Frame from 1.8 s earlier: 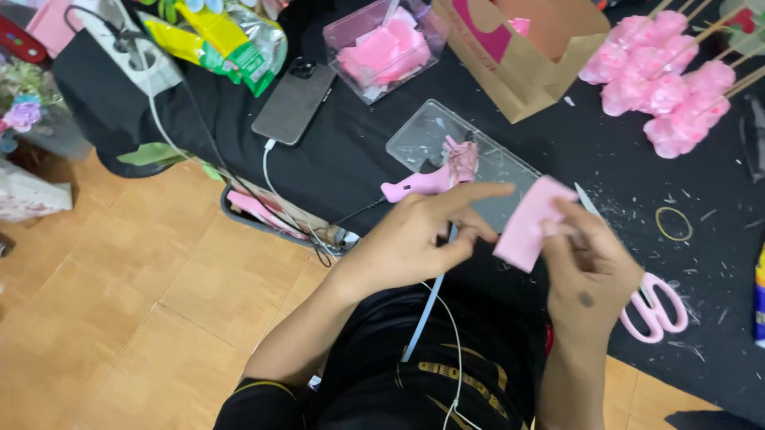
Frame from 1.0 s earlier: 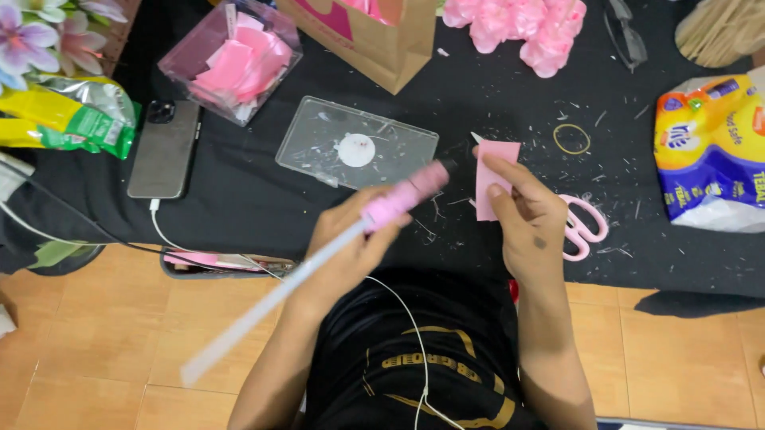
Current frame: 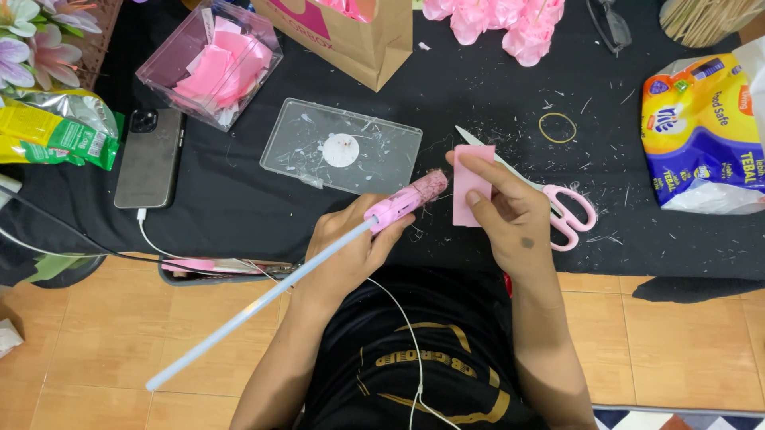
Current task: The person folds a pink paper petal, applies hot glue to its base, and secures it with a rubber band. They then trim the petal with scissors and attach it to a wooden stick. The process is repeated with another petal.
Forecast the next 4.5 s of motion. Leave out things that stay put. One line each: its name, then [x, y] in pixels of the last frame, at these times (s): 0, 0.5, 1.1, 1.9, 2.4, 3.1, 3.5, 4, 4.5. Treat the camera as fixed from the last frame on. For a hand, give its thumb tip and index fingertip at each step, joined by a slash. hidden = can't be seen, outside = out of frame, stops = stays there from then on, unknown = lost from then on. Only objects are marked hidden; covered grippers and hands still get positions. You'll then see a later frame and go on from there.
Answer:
pink paper petal: [472, 184] [480, 175] [479, 176] [466, 182] [454, 190] [457, 190] [456, 192] [456, 202] [454, 203]
pink hot glue gun: [402, 202] [408, 213] [410, 209] [330, 170] stops
left hand: [406, 215]/[395, 206] [412, 223]/[403, 213] [408, 222]/[398, 214] [346, 193]/[322, 149] [440, 227]/[434, 224] [437, 227]/[433, 207] [432, 223]/[436, 216] [430, 225]/[434, 219] [432, 224]/[433, 225]
right hand: [467, 192]/[462, 152] [475, 186]/[475, 143] [471, 189]/[472, 145] [456, 199]/[471, 148] [453, 217]/[460, 162] [442, 223]/[456, 170] [438, 224]/[451, 170] [436, 226]/[429, 212] [436, 224]/[431, 225]

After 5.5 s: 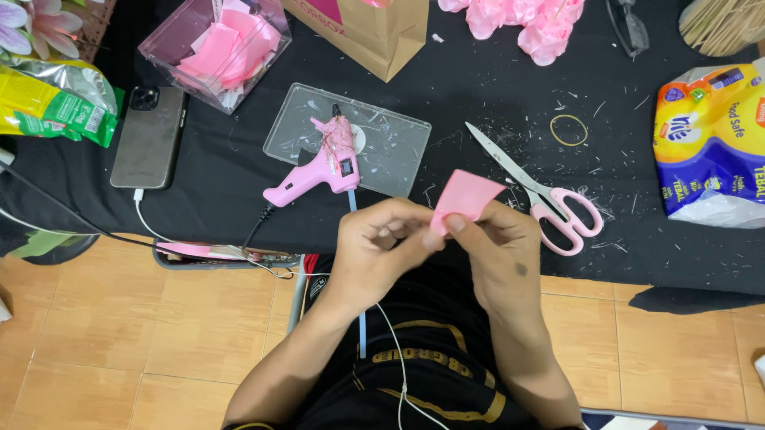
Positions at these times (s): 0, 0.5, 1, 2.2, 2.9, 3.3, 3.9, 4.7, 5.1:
pink paper petal: [465, 199] [467, 204] [460, 206] [457, 212] [457, 240] [420, 228] [410, 230] [408, 211] [408, 211]
left hand: [441, 234]/[443, 218] [448, 242]/[446, 227] [443, 235]/[440, 234] [436, 233]/[437, 224] [435, 248]/[439, 245] [402, 201]/[406, 198] [404, 208]/[398, 179] [411, 203]/[409, 185] [416, 208]/[410, 191]
right hand: [447, 216]/[446, 219] [450, 225]/[452, 229] [443, 230]/[442, 232] [432, 241]/[440, 231] [482, 217]/[462, 209] [445, 242]/[430, 234] [412, 262]/[411, 255] [418, 234]/[427, 223] [418, 231]/[432, 228]

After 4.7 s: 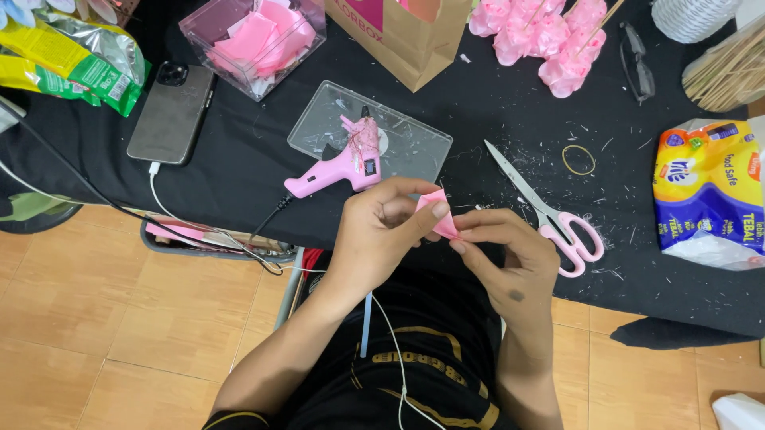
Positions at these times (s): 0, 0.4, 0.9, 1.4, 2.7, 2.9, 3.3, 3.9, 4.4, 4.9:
pink paper petal: [439, 215] [438, 215] [437, 222] [450, 215] [441, 195] [439, 194] [439, 196] [448, 207] [451, 210] [454, 207]
left hand: [445, 207]/[442, 191] [448, 212]/[443, 196] [457, 230]/[451, 201] [230, 139]/[264, 200] [441, 203]/[447, 208] [441, 202]/[447, 209] [444, 208]/[448, 209] [448, 218]/[455, 217] [451, 226]/[458, 220] [456, 225]/[463, 223]
right hand: [445, 238]/[456, 229] [444, 235]/[458, 234] [443, 239]/[449, 232] [454, 232]/[456, 229] [526, 222]/[519, 254] [521, 213]/[500, 253] [477, 228]/[481, 209] [450, 237]/[459, 233] [458, 229]/[463, 225] [463, 224]/[473, 222]

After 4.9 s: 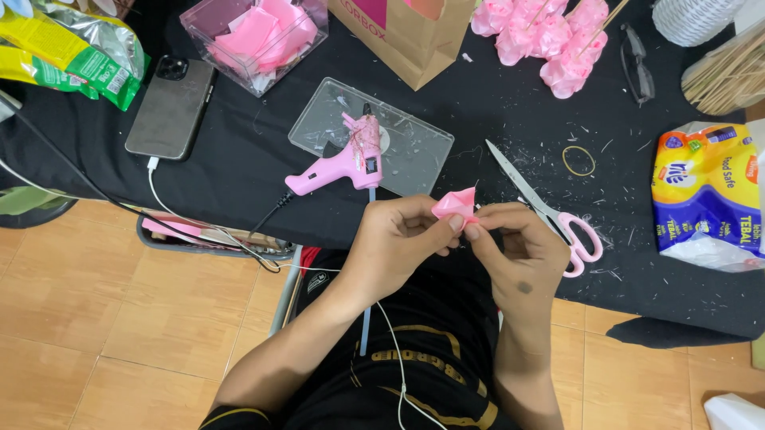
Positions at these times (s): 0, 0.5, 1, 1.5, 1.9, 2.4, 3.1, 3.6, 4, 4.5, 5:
pink paper petal: [457, 207] [462, 212] [484, 200] [470, 206] [470, 218] [470, 219] [488, 195] [479, 200] [467, 195] [453, 192] [450, 194]
pink-handled scissors: [545, 214] [545, 214] [545, 214] [545, 214] [545, 214] [545, 214] [545, 214] [545, 214] [545, 214] [533, 235] [515, 263]
left hand: [459, 224]/[465, 223] [463, 225]/[470, 230] [479, 233]/[480, 216] [454, 221]/[455, 220] [460, 227]/[461, 230] [460, 227]/[466, 233] [471, 194]/[479, 195] [477, 208]/[481, 205] [469, 199]/[473, 195] [453, 191]/[458, 200] [451, 192]/[452, 207]
right hand: [465, 223]/[475, 221] [465, 228]/[475, 210] [484, 220]/[488, 225] [520, 218]/[493, 206] [480, 228]/[472, 232] [474, 230]/[467, 241] [498, 204]/[491, 212] [491, 203]/[482, 194] [494, 208]/[488, 193] [539, 269]/[562, 239] [517, 317]/[511, 261]

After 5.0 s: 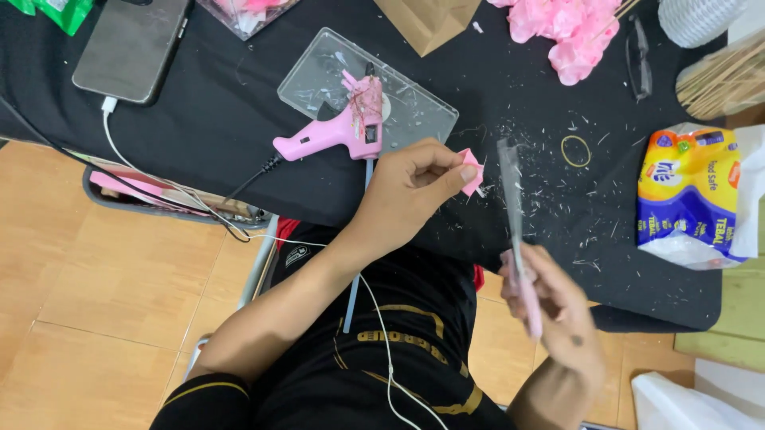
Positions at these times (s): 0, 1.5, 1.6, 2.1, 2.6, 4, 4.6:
pink paper petal: [471, 172] [461, 168] [462, 167] [450, 159] stops
pink-handled scissors: [518, 248] [484, 235] stops
left hand: [473, 169]/[470, 186] [463, 166]/[464, 182] [462, 166]/[463, 182] [453, 155]/[457, 174] stops
right hand: [513, 302]/[515, 246] [473, 282]/[487, 237] [472, 279]/[485, 237] [476, 279]/[477, 242] [475, 279]/[477, 241] [474, 276]/[474, 241] [486, 292]/[479, 238]

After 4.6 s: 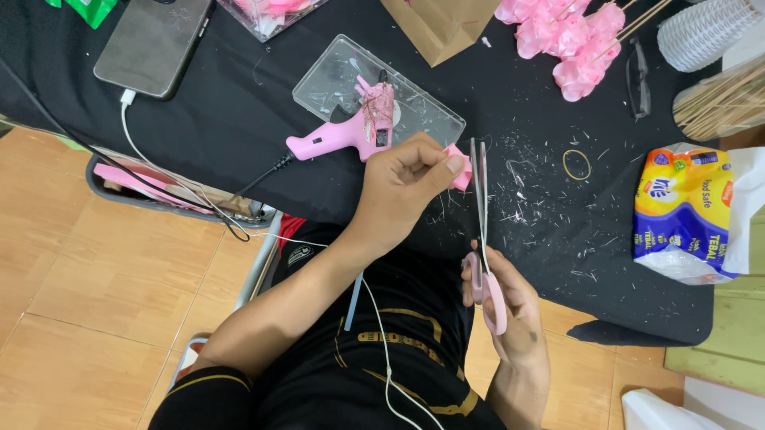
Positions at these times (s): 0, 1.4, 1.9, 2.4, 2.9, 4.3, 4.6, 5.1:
pink paper petal: [459, 167] [459, 173] [479, 160] [494, 184] [513, 211] [493, 206] [482, 189] [487, 198]
pink-handled scissors: [483, 244] [483, 243] [509, 237] [521, 204] [538, 199] stops
left hand: [461, 162]/[461, 181] [465, 167]/[461, 187] [462, 165]/[466, 171] [475, 188]/[469, 205] [499, 227]/[511, 215] [509, 209]/[509, 223] [491, 190]/[489, 206] [501, 202]/[500, 204]
right hand: [488, 299]/[482, 246] [485, 288]/[481, 247] [512, 285]/[516, 246] [527, 240]/[543, 218] [538, 219]/[523, 227] [509, 225]/[503, 227] [556, 236]/[531, 252] [481, 229]/[481, 229]

